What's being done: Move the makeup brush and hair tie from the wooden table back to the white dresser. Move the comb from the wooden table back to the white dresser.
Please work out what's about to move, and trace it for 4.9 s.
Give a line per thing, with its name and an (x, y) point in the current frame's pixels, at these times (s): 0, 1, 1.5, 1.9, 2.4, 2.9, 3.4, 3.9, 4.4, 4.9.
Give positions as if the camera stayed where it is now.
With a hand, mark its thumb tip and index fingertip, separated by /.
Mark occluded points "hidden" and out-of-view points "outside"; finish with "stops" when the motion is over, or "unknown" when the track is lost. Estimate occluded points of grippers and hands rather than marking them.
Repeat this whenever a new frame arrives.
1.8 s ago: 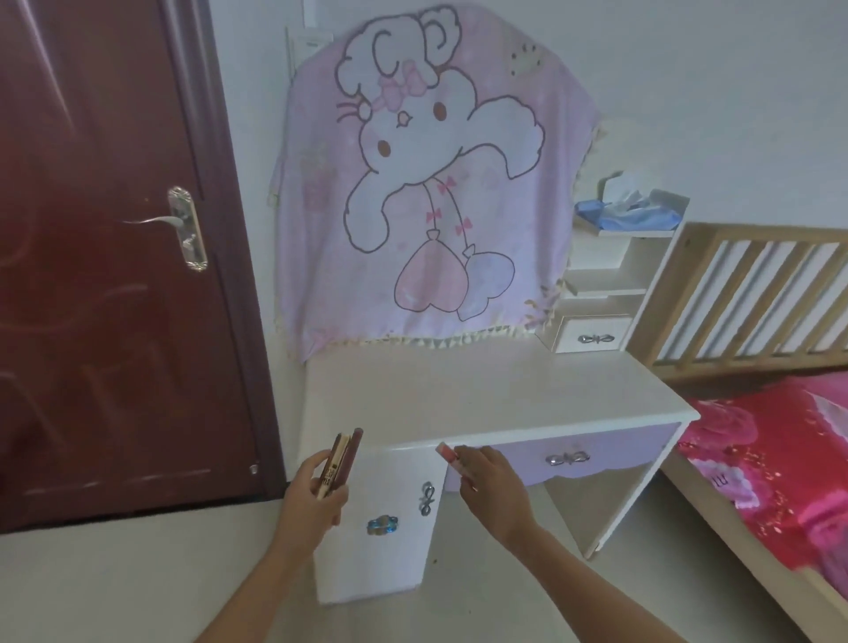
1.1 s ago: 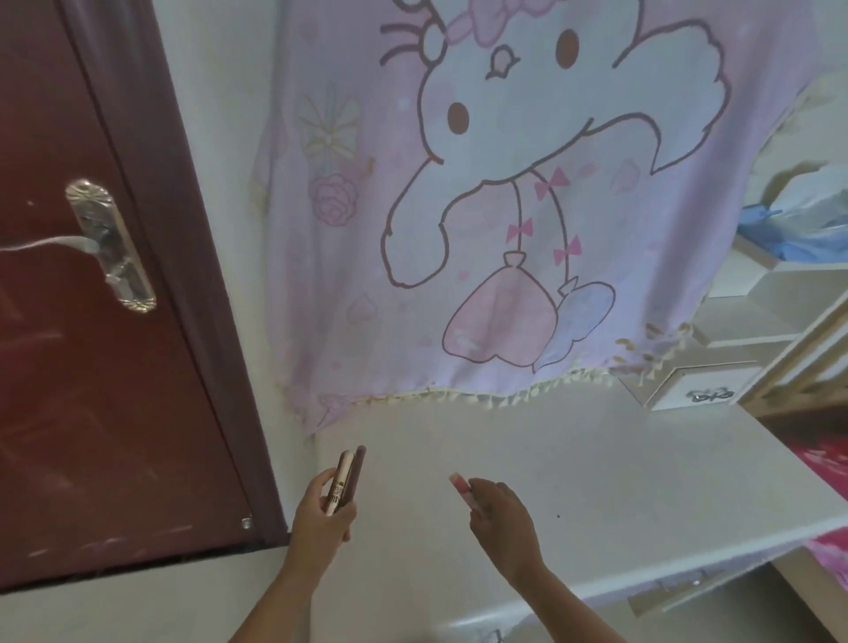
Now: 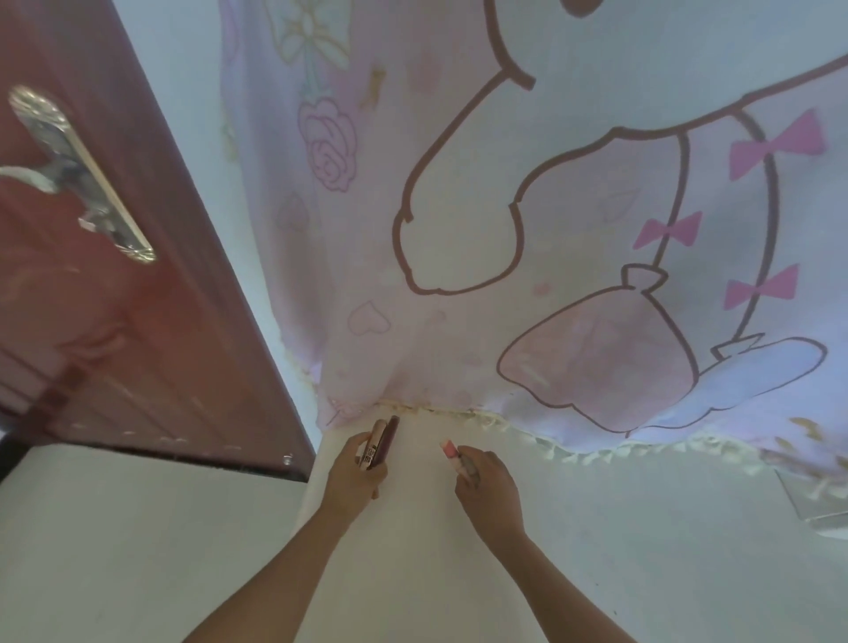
small pink cosmetic tube: (453, 457) (410, 424) (400, 434) (400, 435) hidden hidden hidden hidden hidden hidden
gray coiled hair tie: (469, 471) (415, 435) (420, 434) (425, 444) hidden hidden hidden hidden hidden hidden
left hand: (380, 468)/(371, 435) (372, 453)/(364, 440) (375, 442)/(366, 435) (371, 485)/(357, 462) (281, 458)/(282, 459) outside unknown
right hand: (465, 473)/(453, 447) (408, 435)/(409, 415) (420, 449)/(412, 426) (438, 463)/(437, 444) (370, 463)/(380, 454) outside unknown

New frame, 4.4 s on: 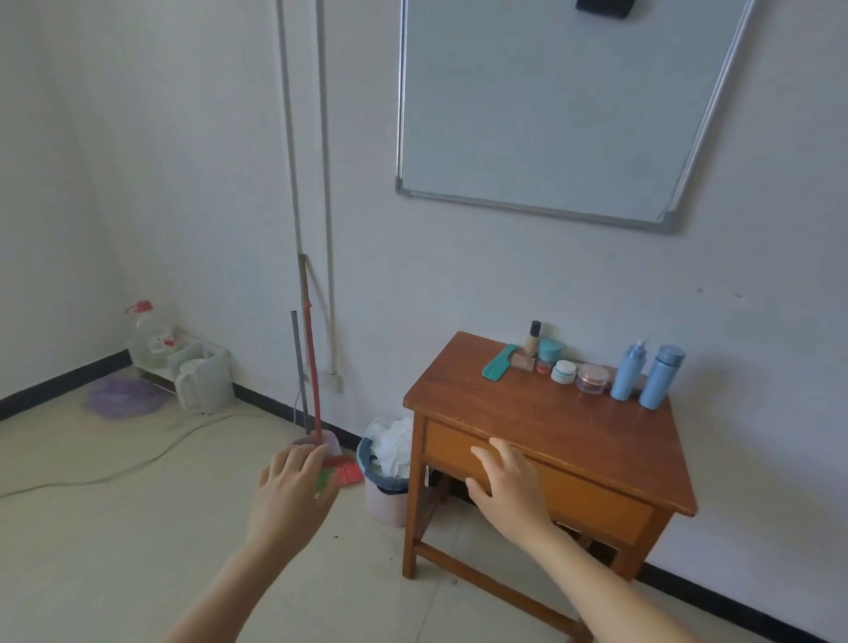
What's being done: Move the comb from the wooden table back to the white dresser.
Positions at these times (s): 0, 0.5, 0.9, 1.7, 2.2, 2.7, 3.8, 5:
teal wide-tooth comb: (498, 363) (498, 363) (498, 363) (498, 363) (491, 361) (496, 357) (555, 425) hidden
teal rat-tail comb: hidden hidden (502, 367) (502, 367) (498, 360) (514, 352) (575, 490) hidden
left hand: (337, 478)/(327, 472) (399, 390)/(394, 378) (444, 367)/(444, 359) (493, 366)/(490, 359) (478, 360)/(482, 357) (489, 372)/(479, 356) (524, 437)/(540, 416) unknown
right hand: (464, 472)/(470, 439) (487, 395)/(491, 379) (498, 386)/(503, 376) (501, 371)/(504, 367) (491, 387)/(496, 373) (515, 362)/(517, 350) (552, 510)/(583, 503) unknown

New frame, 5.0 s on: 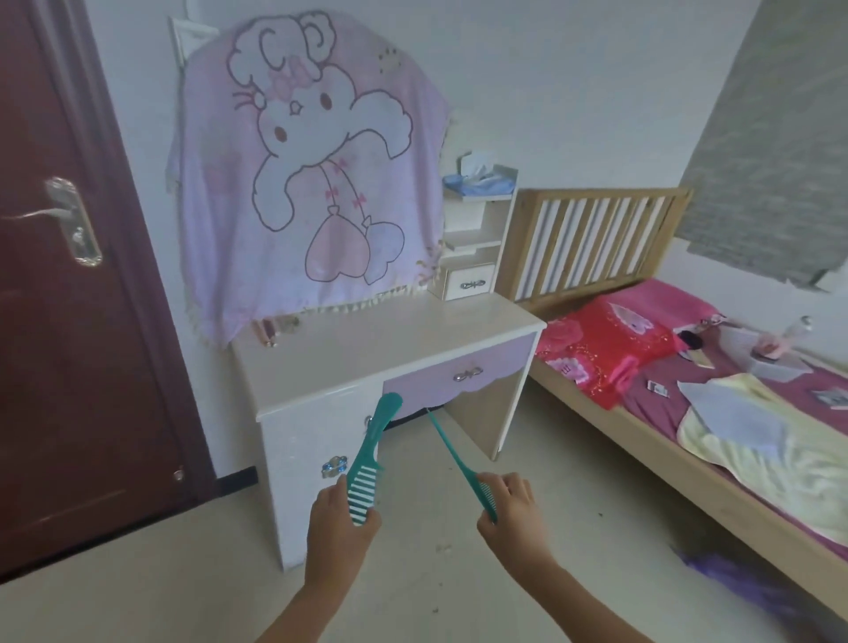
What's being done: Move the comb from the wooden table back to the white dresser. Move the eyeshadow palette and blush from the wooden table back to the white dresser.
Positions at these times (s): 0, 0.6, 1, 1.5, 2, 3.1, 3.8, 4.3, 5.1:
teal wide-tooth comb: (370, 459) (417, 358) (393, 353) (320, 330) (317, 320) (315, 316) (315, 316) hidden hidden
teal rat-tail comb: (465, 469) (493, 363) (446, 351) (371, 316) (356, 314) (323, 319) (323, 314) hidden hidden
left hand: (368, 505)/(356, 484) (415, 393)/(409, 385) (401, 384)/(389, 375) (326, 355)/(317, 351) (322, 340)/(310, 335) (294, 353)/(284, 360) (256, 373)/(246, 406) (272, 470)/(204, 540) outside
right hand: (488, 506)/(474, 466) (508, 396)/(496, 372) (461, 371)/(447, 356) (386, 335)/(375, 323) (372, 328)/(362, 319) (320, 325)/(317, 322) (292, 360)/(285, 370) (280, 434)/(269, 449) outside

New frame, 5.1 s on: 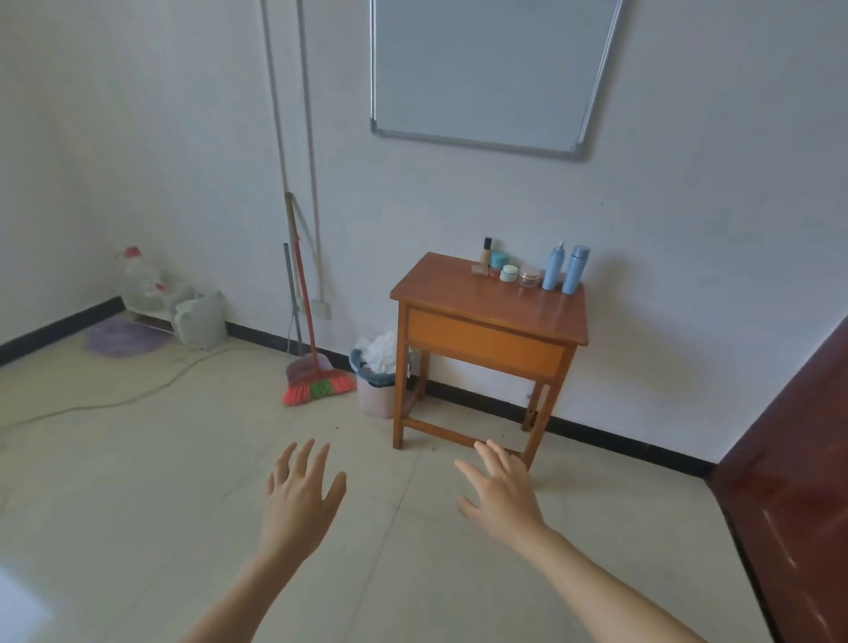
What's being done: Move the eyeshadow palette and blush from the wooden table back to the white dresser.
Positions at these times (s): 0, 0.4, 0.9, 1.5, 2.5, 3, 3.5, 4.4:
small square eyeshadow palette: (480, 269) (480, 269) (480, 269) (480, 269) (480, 269) (466, 269) (455, 251) (448, 297)
small round red blush pot: (494, 274) (494, 274) (494, 274) (494, 274) (487, 277) (483, 278) (482, 269) (437, 356)
left hand: (342, 474)/(324, 448) (350, 346)/(332, 341) (336, 322)/(325, 311) (403, 263)/(396, 268) (482, 272)/(481, 265) (469, 271)/(465, 261) (458, 255)/(459, 241) (430, 290)/(479, 300)
right hand: (453, 494)/(452, 456) (437, 363)/(439, 344) (435, 321)/(436, 308) (454, 284)/(458, 276) (484, 272)/(487, 266) (482, 273)/(480, 271) (478, 265)/(480, 257) (424, 341)/(447, 338)

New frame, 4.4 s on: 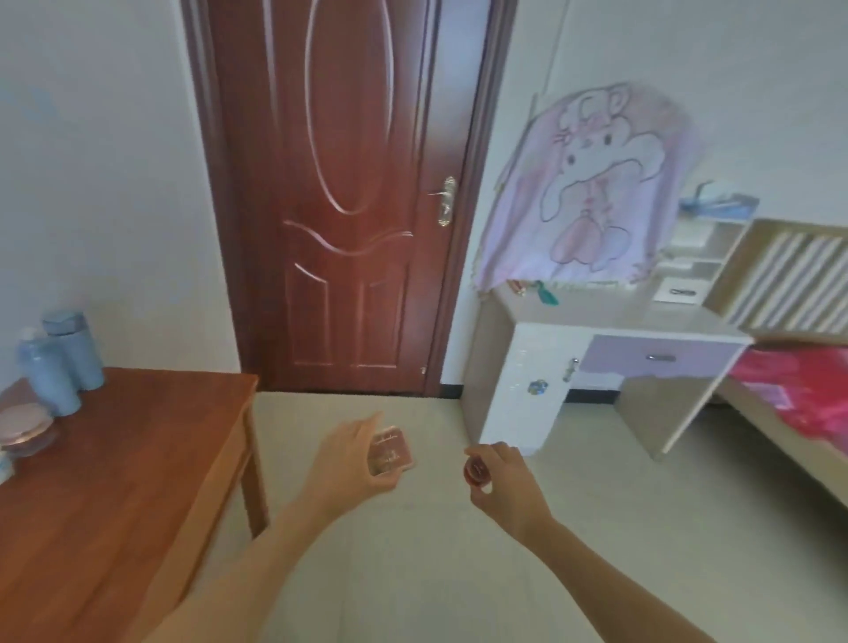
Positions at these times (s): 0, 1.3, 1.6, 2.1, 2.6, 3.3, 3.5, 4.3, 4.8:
small square eyeshadow palette: (388, 451) (679, 408) (693, 377) (651, 336) (598, 309) (576, 285) (570, 289) (555, 292) (555, 290)
small round red blush pot: (477, 469) (745, 451) (749, 408) (705, 354) (651, 318) (585, 291) (581, 292) (572, 290) (565, 291)
left hand: (403, 469)/(380, 410) (699, 412)/(671, 388) (714, 382)/(689, 359) (668, 341)/(644, 320) (612, 311)/(592, 298) (590, 281)/(567, 278) (583, 285)/(563, 282) (565, 296)/(556, 286) (561, 289)/(552, 284)
right hand: (473, 483)/(464, 448) (747, 455)/(737, 440) (748, 408)/(741, 393) (709, 355)/(698, 345) (655, 319)/(645, 311) (588, 291)/(579, 285) (583, 292)/(574, 287) (575, 298)/(570, 288) (571, 302)/(564, 290)

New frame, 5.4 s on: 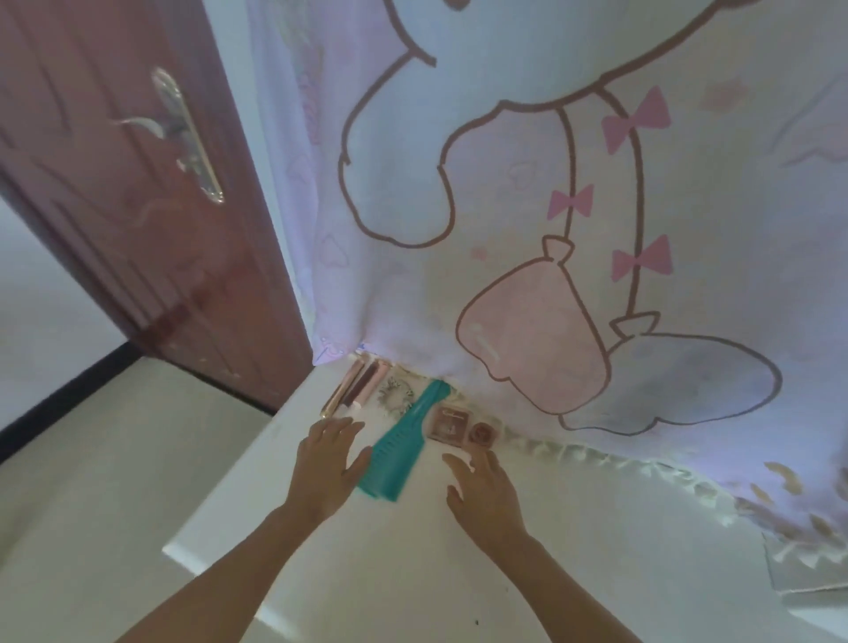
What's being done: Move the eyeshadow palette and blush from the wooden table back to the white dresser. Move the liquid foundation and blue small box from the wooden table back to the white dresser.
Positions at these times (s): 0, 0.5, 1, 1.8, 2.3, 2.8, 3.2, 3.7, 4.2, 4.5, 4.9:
left hand: (373, 439)/(364, 428) outside unknown
right hand: (444, 536)/(440, 487) (261, 622)/(269, 576) outside unknown

